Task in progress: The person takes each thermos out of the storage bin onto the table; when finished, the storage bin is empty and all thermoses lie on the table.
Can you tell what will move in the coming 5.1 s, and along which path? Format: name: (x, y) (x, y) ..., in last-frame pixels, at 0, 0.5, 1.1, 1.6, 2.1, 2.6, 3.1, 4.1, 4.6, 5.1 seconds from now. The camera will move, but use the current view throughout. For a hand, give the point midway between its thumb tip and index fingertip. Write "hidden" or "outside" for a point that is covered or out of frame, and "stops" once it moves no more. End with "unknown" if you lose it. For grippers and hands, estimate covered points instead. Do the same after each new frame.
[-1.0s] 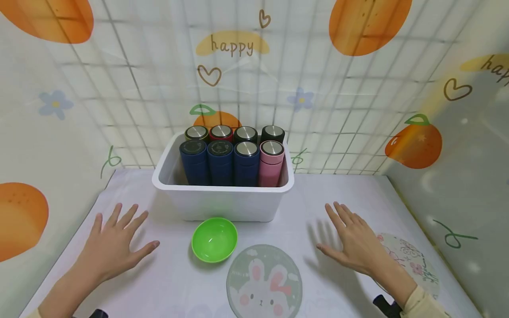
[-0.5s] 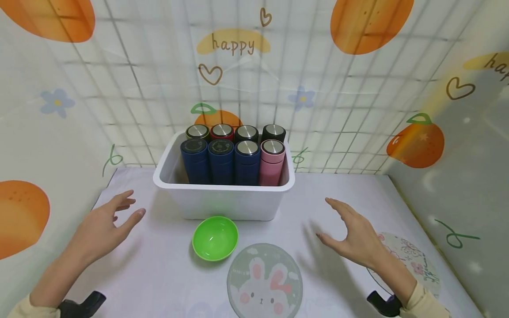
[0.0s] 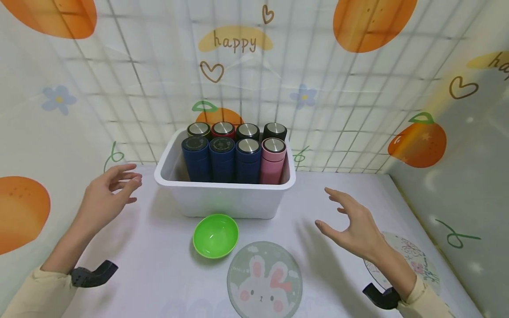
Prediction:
left hand: (138, 173) (154, 157) (163, 155) stops
right hand: (319, 205) (316, 200) (313, 189) (311, 179) (305, 164) (292, 153) (284, 148) (271, 147) (269, 147) (267, 150)

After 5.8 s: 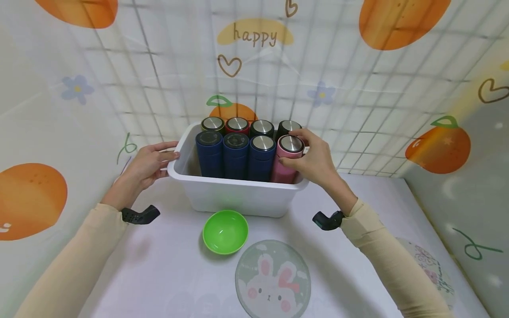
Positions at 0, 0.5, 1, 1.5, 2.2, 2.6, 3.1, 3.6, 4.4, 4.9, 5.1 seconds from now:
pink thermos: (287, 160) (291, 154) (298, 145) (304, 135) (326, 115) (348, 113) (352, 126) (336, 145) (323, 156) stops
right hand: (283, 147) (290, 134) (300, 120) (312, 108) (347, 87) (372, 84) (369, 97) (346, 118) (327, 132) (323, 135) (322, 135)

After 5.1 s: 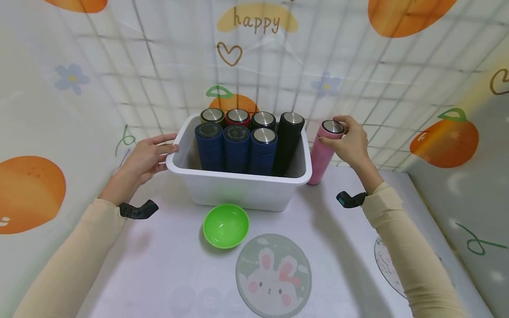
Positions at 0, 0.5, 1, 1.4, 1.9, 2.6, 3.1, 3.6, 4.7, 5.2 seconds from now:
right hand: (325, 129) (325, 130) (325, 130) (328, 123) (328, 116) (310, 109) (294, 111) (285, 119) (283, 125) (283, 127)

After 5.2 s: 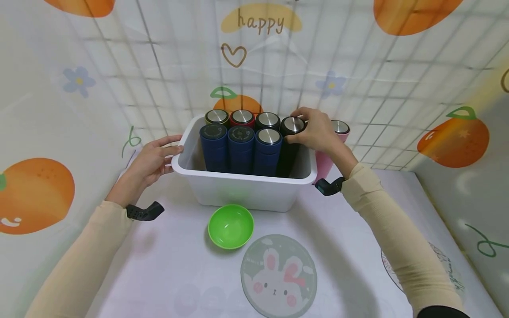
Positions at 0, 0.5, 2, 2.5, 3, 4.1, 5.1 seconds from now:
black thermos: (289, 147) (295, 143) (313, 123) (323, 115) (348, 110) (391, 133) (380, 145)
right hand: (287, 127) (296, 120) (319, 100) (336, 93) (366, 87) (410, 109) (393, 120)

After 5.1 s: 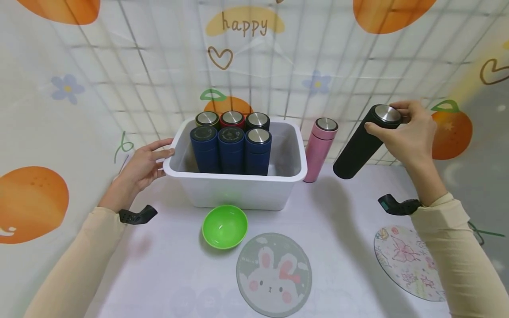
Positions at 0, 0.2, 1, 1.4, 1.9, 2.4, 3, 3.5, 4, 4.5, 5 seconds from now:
black thermos: (365, 141) (359, 142) (345, 147) (339, 147) (336, 149) (336, 151) (340, 152) stops
right hand: (377, 117) (371, 118) (358, 124) (357, 124) (358, 126) (357, 127) (366, 121) (365, 110) (351, 105) (330, 108) (311, 117)

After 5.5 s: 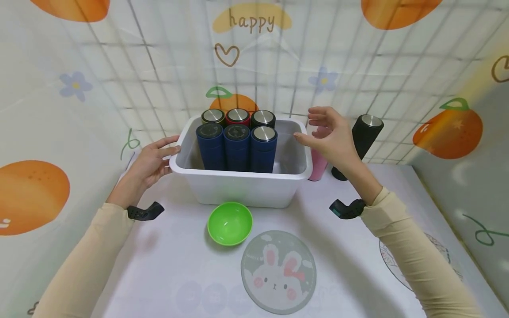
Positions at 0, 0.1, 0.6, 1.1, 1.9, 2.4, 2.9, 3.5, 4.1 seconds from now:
right hand: (300, 124) (296, 125) (285, 131) (274, 134) (263, 138) (264, 141) (263, 143) (262, 144) (265, 140)

